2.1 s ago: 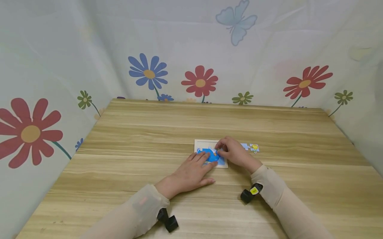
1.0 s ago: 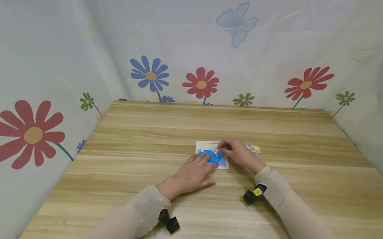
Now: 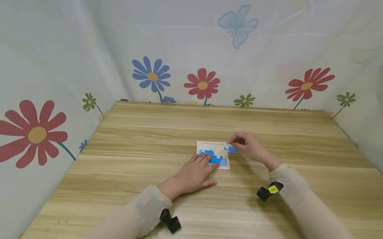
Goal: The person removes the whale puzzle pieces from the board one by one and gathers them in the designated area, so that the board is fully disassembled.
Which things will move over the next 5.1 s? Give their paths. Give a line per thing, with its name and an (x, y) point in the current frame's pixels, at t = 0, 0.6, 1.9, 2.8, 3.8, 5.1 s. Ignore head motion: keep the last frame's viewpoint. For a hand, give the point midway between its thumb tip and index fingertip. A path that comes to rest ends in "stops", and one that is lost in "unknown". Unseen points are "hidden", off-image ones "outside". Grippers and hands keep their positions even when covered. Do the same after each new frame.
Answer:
whale tail puzzle piece: (232, 149) (244, 149) (257, 157) stops
right hand: (226, 144) (238, 144) (251, 152) (252, 155) (250, 149) (222, 146)

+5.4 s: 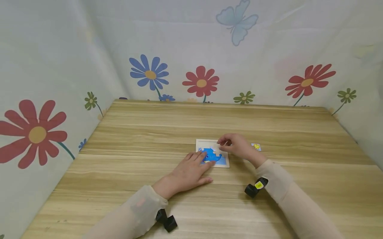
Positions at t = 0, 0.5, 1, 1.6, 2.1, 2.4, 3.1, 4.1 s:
solid blue whale body puzzle piece: (211, 153) (211, 152) (211, 153) (210, 152) (210, 152) (212, 151) (222, 148) (238, 152)
right hand: (214, 145) (207, 147) (207, 147) (208, 146) (208, 144) (210, 143) (219, 140) (234, 144)

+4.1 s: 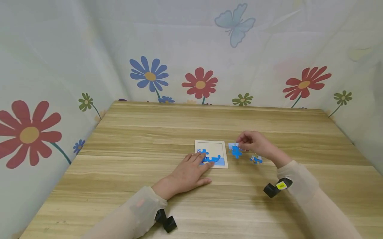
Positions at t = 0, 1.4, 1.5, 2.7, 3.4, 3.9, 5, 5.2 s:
solid blue whale body puzzle piece: (237, 152) (245, 159) stops
right hand: (233, 144) (240, 151) (241, 151) (236, 145) (222, 142) (212, 144) (201, 150) (201, 150)

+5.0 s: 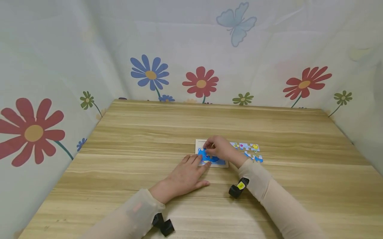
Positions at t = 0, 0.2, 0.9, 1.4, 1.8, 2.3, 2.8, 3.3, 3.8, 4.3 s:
whale head puzzle piece: (203, 153) (203, 152) (203, 152) (203, 152) (203, 152) (203, 152) (204, 151) (211, 146) (222, 145) (231, 147)
right hand: (201, 149) (201, 149) (201, 146) (201, 146) (201, 147) (201, 147) (202, 145) (208, 141) (220, 141) (228, 143)

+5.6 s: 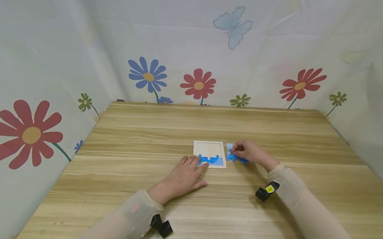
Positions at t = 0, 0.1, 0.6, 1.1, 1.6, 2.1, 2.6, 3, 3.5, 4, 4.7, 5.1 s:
two-tone blue corner puzzle piece: (218, 161) (218, 161) (218, 161) (218, 161) (218, 161) (218, 161) (219, 161) (218, 161) (218, 161) (219, 160) (221, 159) (227, 155)
right hand: (229, 152) (229, 152) (228, 151) (228, 150) (224, 150) (219, 153) (216, 155) (215, 156) (215, 155) (216, 154) (218, 151) (223, 148)

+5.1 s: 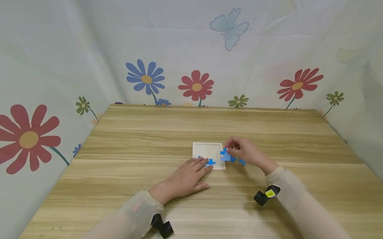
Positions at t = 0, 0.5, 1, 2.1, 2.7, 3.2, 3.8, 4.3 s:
two-tone blue corner puzzle piece: (226, 156) (234, 156) (242, 157) (253, 164) (255, 167) (257, 168) stops
right hand: (222, 149) (231, 149) (238, 150) (247, 157) (250, 159) (251, 161) stops

